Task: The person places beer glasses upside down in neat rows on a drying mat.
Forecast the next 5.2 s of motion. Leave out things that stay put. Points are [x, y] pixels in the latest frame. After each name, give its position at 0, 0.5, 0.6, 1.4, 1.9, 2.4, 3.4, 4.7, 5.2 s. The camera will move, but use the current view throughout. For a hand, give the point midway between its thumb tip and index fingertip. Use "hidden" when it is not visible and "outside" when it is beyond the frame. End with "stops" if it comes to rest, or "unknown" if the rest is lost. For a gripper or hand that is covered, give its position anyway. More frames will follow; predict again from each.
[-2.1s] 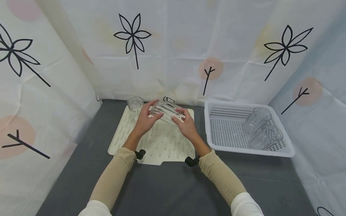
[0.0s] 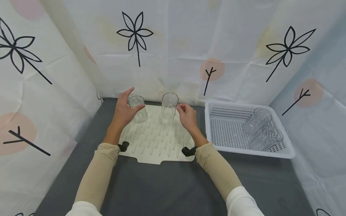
left hand: [137, 97] [123, 108] [122, 111] [123, 122] [123, 122] unknown
right hand: [177, 106] [180, 108] [180, 109] [179, 110] [178, 109] [178, 109] [185, 96] [227, 96] [241, 102]

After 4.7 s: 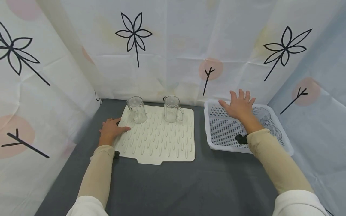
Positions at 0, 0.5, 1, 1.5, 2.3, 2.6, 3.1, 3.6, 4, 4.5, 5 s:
clear glass beer mug: [260, 117] [260, 117] [260, 117] [260, 117] [256, 122] [257, 122] [254, 118] [252, 112] [248, 107] [238, 102] [231, 98]
right hand: [226, 96] [240, 101] [247, 105] [250, 112] [249, 111] [249, 113] [248, 113] [244, 107] [240, 103] [234, 101] [228, 98]

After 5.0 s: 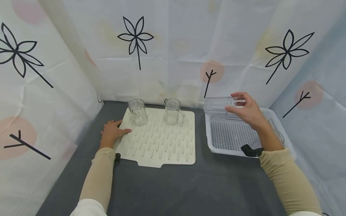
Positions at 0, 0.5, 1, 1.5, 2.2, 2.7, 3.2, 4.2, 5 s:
clear glass beer mug: [221, 106] [209, 108] [199, 112] [188, 115] [175, 120] [164, 125] [155, 126] [147, 130] [140, 133]
right hand: [229, 101] [217, 103] [207, 107] [198, 111] [184, 116] [173, 122] [164, 123] [155, 127] [147, 131]

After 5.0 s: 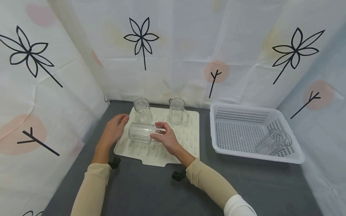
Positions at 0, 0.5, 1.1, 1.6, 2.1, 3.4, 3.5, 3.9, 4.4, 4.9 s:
clear glass beer mug: [144, 132] [144, 133] [142, 132] [142, 132] [140, 132] [138, 131] stops
left hand: [126, 117] [132, 122] [134, 124] [132, 122] [134, 123] [120, 117] [120, 118] [119, 123] [124, 124] [125, 127]
right hand: [152, 130] [150, 130] [150, 130] [151, 132] [145, 136] [146, 141] stops

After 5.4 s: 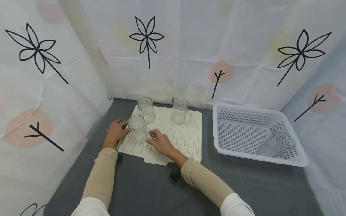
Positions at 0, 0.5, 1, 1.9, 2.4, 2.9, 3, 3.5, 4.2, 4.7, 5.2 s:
right hand: [146, 137] [149, 133] [153, 126] [172, 115] [191, 112] [211, 110] [214, 109] [236, 109] [263, 117] [274, 127] [273, 134]

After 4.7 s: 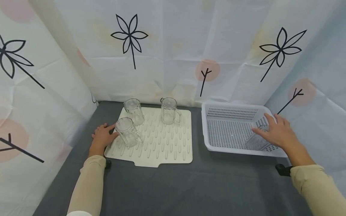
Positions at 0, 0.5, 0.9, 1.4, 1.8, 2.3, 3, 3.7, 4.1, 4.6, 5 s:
clear glass beer mug: [259, 140] [259, 140] [260, 139] [258, 139] [256, 134] [253, 128] [241, 121] [223, 118] [211, 120] [197, 123] [186, 127]
right hand: [260, 122] [259, 128] [257, 131] [257, 131] [256, 128] [255, 121] [250, 115] [233, 114] [219, 117] [205, 120] [195, 124]

